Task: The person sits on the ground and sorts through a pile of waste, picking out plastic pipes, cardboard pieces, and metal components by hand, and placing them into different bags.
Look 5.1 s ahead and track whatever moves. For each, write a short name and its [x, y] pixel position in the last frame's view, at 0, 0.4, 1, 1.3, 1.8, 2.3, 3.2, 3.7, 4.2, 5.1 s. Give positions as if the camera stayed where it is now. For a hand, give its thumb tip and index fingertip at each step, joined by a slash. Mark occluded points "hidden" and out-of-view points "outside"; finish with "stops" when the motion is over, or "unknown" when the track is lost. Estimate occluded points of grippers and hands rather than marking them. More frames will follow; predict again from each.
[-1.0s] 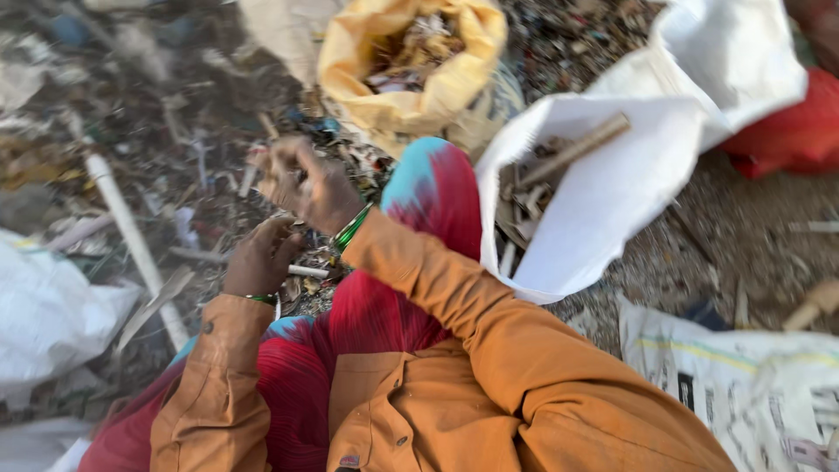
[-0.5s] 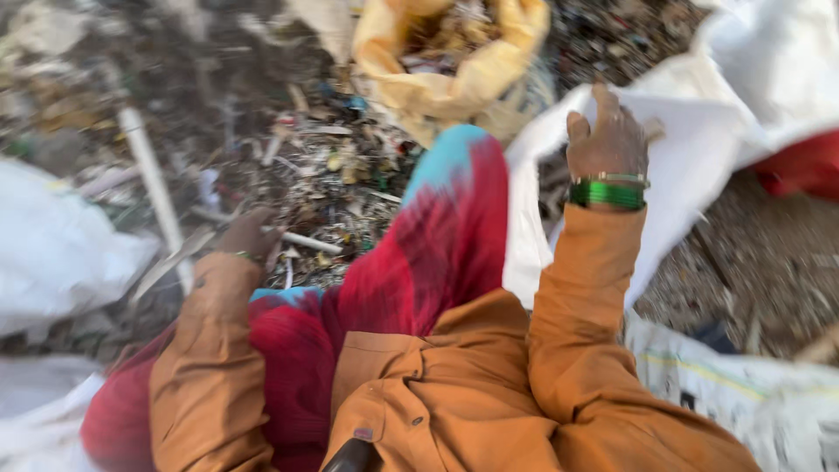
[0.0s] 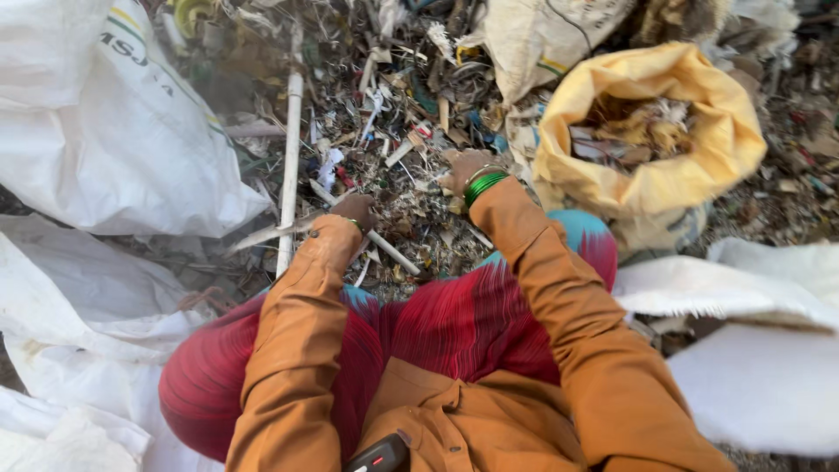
bunch of small cream plastic scraps: hidden [416, 149] [422, 125] [416, 130] [430, 115] [421, 148] [448, 122] [422, 163] [434, 136] [427, 160]
left hand: [376, 222]/[373, 210] [401, 161]/[401, 147] [428, 132]/[420, 128] [417, 140]/[415, 132] [420, 121]/[422, 106] [426, 142]/[421, 136] [453, 130]/[438, 132] [426, 170]/[424, 173] [433, 144]/[426, 148] [429, 169]/[432, 173]
right hand: [441, 183]/[446, 156] [440, 172]/[441, 149] [448, 179]/[442, 151] [453, 178]/[448, 149] [452, 179]/[447, 151] [442, 154]/[447, 123] [463, 139]/[479, 128] [469, 151]/[464, 140] [456, 142]/[458, 137] [478, 164]/[486, 155]

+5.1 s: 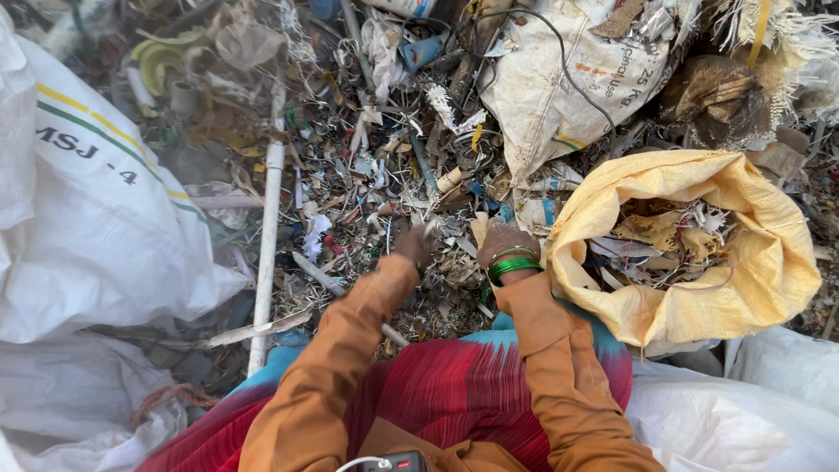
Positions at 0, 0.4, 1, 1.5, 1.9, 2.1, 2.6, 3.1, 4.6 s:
white plastic bottle with blue label: [401, 5] [401, 5] [401, 5] [401, 5] [401, 5] [401, 5] outside [377, 179] outside
flat tan pointed shard: [480, 229] [466, 238] [434, 255] [433, 255] [442, 253] [453, 224] [456, 243] [420, 266] hidden
bunch of small cream plastic scraps: [430, 228] [455, 179] [409, 238] [411, 231] [424, 216] [433, 206] [467, 212] hidden hidden
left hand: [431, 239]/[434, 241] [463, 198]/[454, 187] [414, 232]/[434, 235] [394, 224]/[440, 217] [397, 196]/[440, 183] [418, 121]/[450, 122] outside [378, 213]/[355, 181] outside
right hand: [486, 252]/[495, 238] [479, 255]/[483, 232] [429, 258]/[438, 224] [429, 252]/[431, 212] [432, 252]/[433, 216] [447, 225]/[458, 194] [445, 244]/[461, 204] [414, 271]/[430, 224] outside

